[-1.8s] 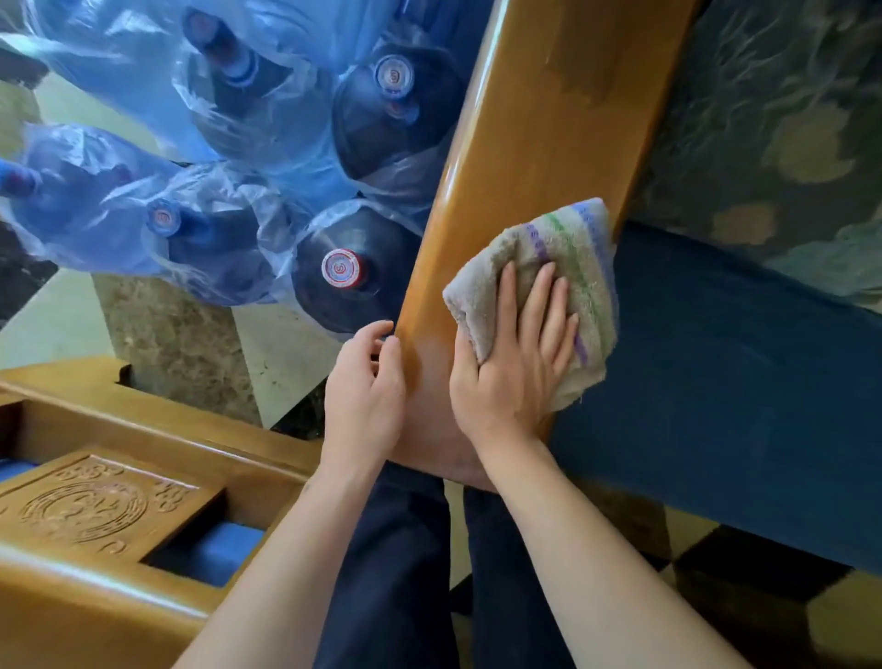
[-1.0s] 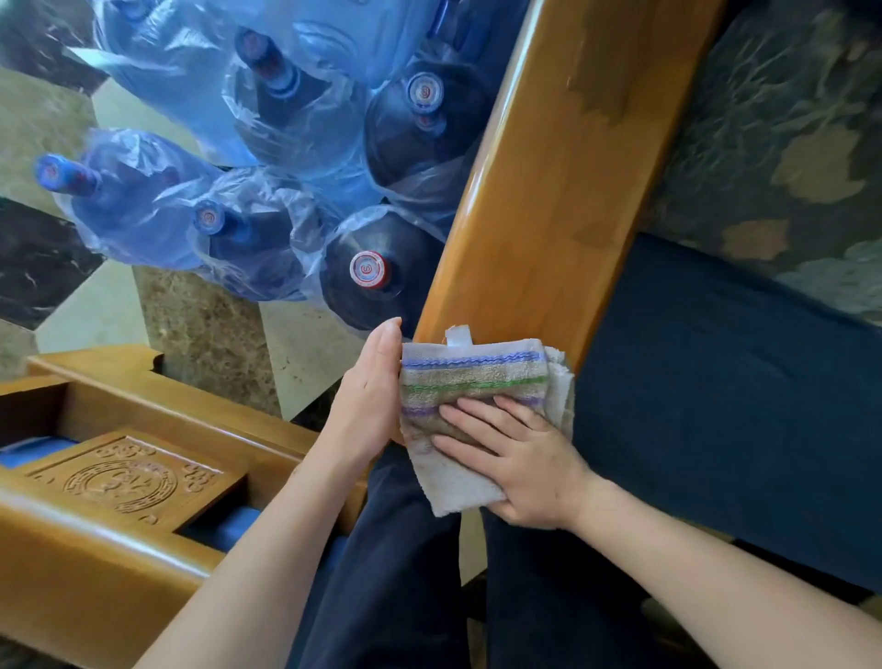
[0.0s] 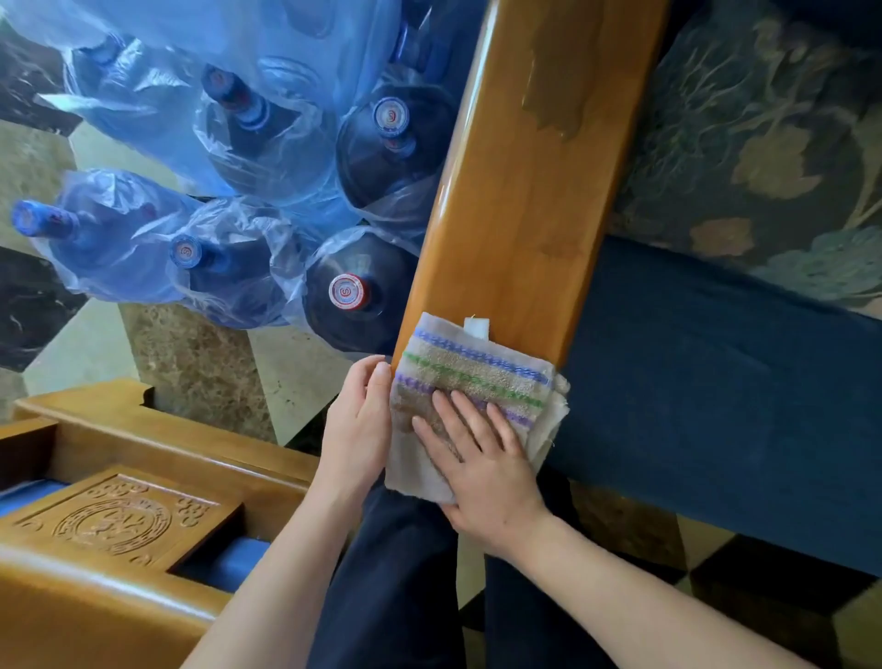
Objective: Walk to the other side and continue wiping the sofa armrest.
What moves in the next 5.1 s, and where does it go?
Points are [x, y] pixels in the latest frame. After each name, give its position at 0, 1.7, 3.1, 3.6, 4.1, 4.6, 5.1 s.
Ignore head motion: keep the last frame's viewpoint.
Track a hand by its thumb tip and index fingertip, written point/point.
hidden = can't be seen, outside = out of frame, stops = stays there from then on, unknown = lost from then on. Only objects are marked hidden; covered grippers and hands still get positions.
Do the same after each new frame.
striped beige towel: [469, 407] [628, 33] [503, 339] [513, 259] [568, 22] outside [564, 37]
left hand: [381, 361]/[400, 360] [467, 169]/[460, 143] [466, 209]/[453, 190] [458, 195]/[464, 144] [516, 37]/outside outside [517, 103]/[532, 30]
right hand: [437, 482]/[421, 412] outside [438, 395]/[454, 322] [484, 325]/[463, 266] [549, 97]/[531, 32] outside [510, 93]/[512, 38]

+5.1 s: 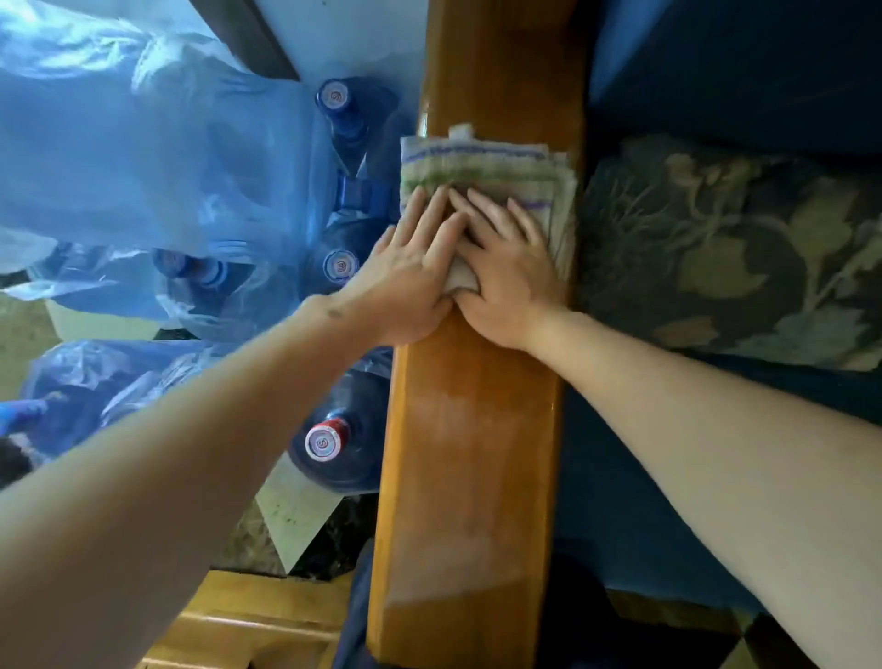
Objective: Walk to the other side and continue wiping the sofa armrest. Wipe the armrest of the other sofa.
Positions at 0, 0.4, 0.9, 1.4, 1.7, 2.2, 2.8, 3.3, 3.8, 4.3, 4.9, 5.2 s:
striped beige towel: [485, 214] [454, 423] [465, 623] [462, 464] [471, 257] [490, 98] [476, 375] outside hidden hidden hidden hidden
left hand: [451, 282]/[454, 208] [418, 490]/[424, 417] outside/[441, 620] [465, 550]/[438, 439] [486, 374]/[446, 226] [523, 213]/[471, 67] [496, 473]/[455, 342] outside/[443, 627] unknown
right hand: [444, 269]/[437, 216] [416, 476]/[411, 411] outside/[419, 606] [431, 529]/[420, 453] [443, 323]/[430, 252] [481, 164]/[455, 102] [452, 435]/[435, 361] outside unknown

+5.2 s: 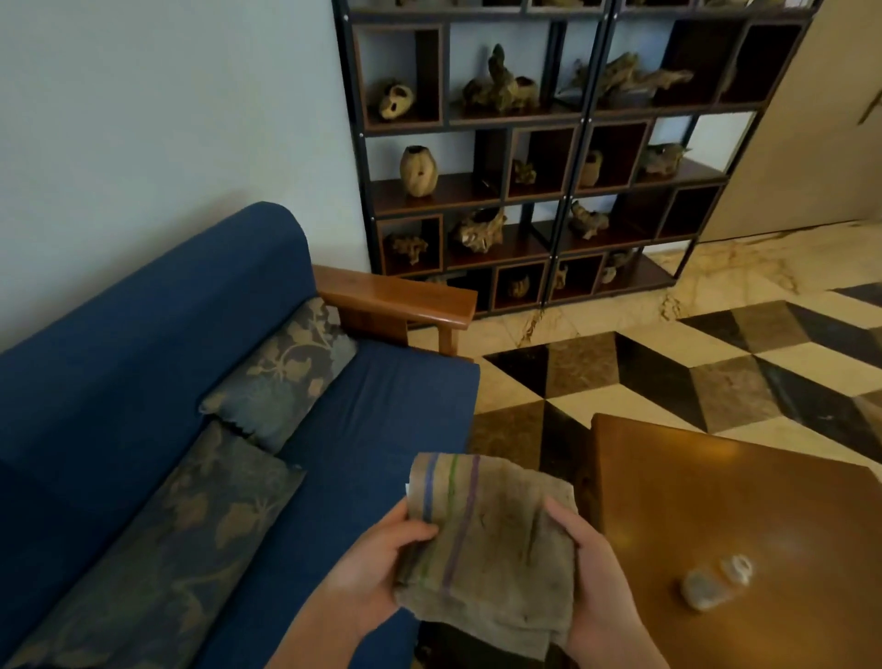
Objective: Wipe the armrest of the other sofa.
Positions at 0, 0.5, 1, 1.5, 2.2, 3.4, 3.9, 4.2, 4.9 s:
striped beige towel: [489, 549] [556, 394] [544, 316] [526, 290] [496, 286] [430, 295] [414, 294] [389, 289] [381, 280]
left hand: [438, 532]/[455, 499] [531, 377]/[531, 373] [528, 310]/[519, 313] [504, 299]/[492, 308] [482, 292]/[468, 305] [401, 304]/[399, 303] [383, 304]/[378, 305] [375, 313]/[377, 314] [381, 311]/[383, 315]
right hand: [543, 499]/[516, 501] [587, 358]/[569, 353] [555, 297]/[548, 300] [529, 279]/[520, 282] [494, 277]/[493, 286] [424, 284]/[427, 288] [409, 283]/[411, 283] [380, 276]/[381, 278] [382, 289]/[370, 281]

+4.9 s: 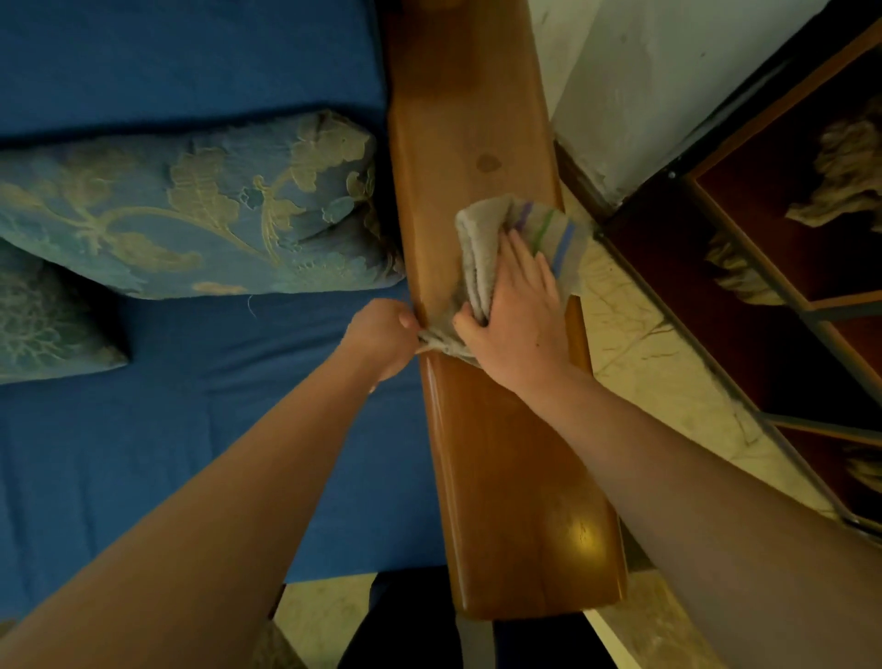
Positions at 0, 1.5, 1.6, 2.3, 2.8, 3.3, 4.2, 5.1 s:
striped beige towel: [513, 273] [498, 40] [497, 45] [489, 322] [536, 547] [541, 437] [466, 51] [496, 216]
left hand: [408, 334]/[410, 342] [454, 298]/[428, 150] [455, 296]/[429, 147] [389, 404]/[389, 361] [470, 376]/[460, 311] [446, 348]/[448, 193] [446, 333]/[410, 182] [454, 374]/[427, 252]
right hand: [461, 306]/[495, 235] [450, 56]/outside [451, 58]/outside [441, 383]/[441, 319] [486, 605]/[490, 527] [493, 481]/[500, 404] [409, 68]/[428, 15] [453, 254]/[475, 188]

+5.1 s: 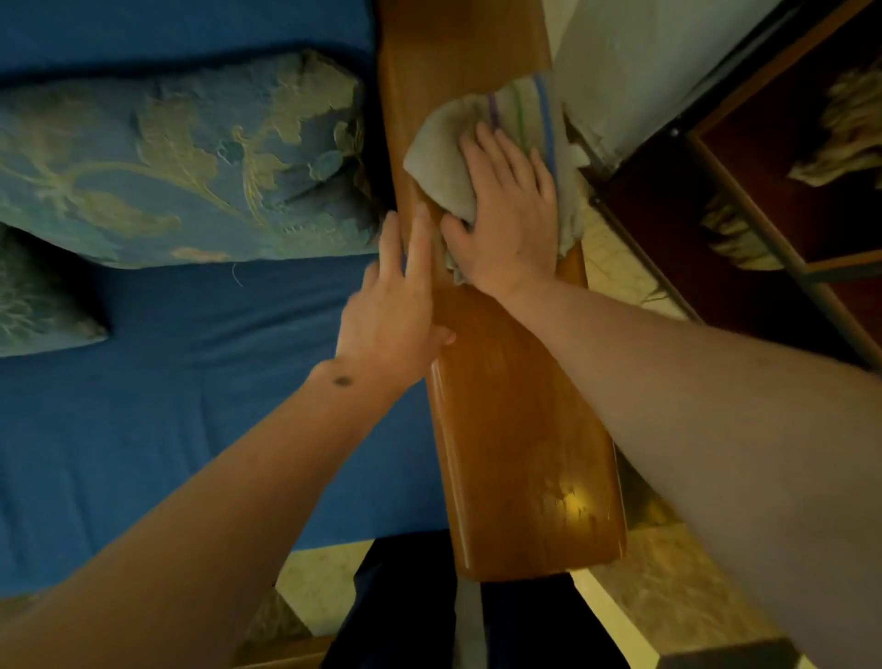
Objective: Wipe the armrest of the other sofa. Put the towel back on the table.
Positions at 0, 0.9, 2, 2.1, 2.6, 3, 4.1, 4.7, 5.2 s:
striped beige towel: [496, 168] [539, 489] outside [484, 20] [506, 328] [549, 469] hidden hidden hidden
left hand: [453, 338]/[423, 207] [432, 504]/[456, 463] [424, 147]/[383, 84] [429, 175]/[396, 120] [499, 485]/[454, 423] [575, 600]/[540, 546] unknown
right hand: [450, 211]/[473, 138] [483, 543]/[498, 467] [451, 21]/outside [448, 57]/outside [490, 384]/[476, 328] [550, 526]/[527, 492] unknown

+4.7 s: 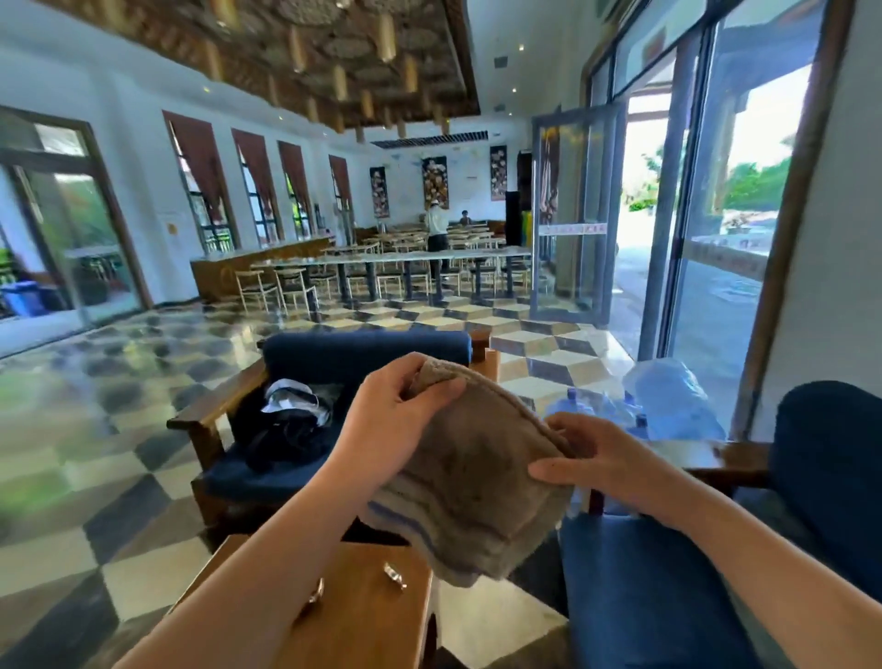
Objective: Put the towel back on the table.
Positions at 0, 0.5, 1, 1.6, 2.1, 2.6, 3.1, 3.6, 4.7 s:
striped beige towel: [469, 469] [456, 339] [414, 283] [357, 310] [259, 343] [192, 389] [213, 471] [215, 530] [240, 559]
left hand: [459, 377]/[460, 379] [424, 294]/[426, 297] [389, 265]/[391, 267] [342, 303]/[337, 308] [244, 339]/[242, 339] [188, 389]/[184, 389] [227, 475]/[228, 475] [232, 533]/[231, 539] [279, 517]/[267, 543]
right hand: [529, 466]/[526, 443] [482, 309]/[478, 308] [428, 259]/[426, 259] [356, 292]/[354, 299] [248, 329]/[243, 333] [164, 381]/[160, 387] [190, 469]/[193, 467] [193, 528]/[193, 532] [243, 520]/[238, 534]

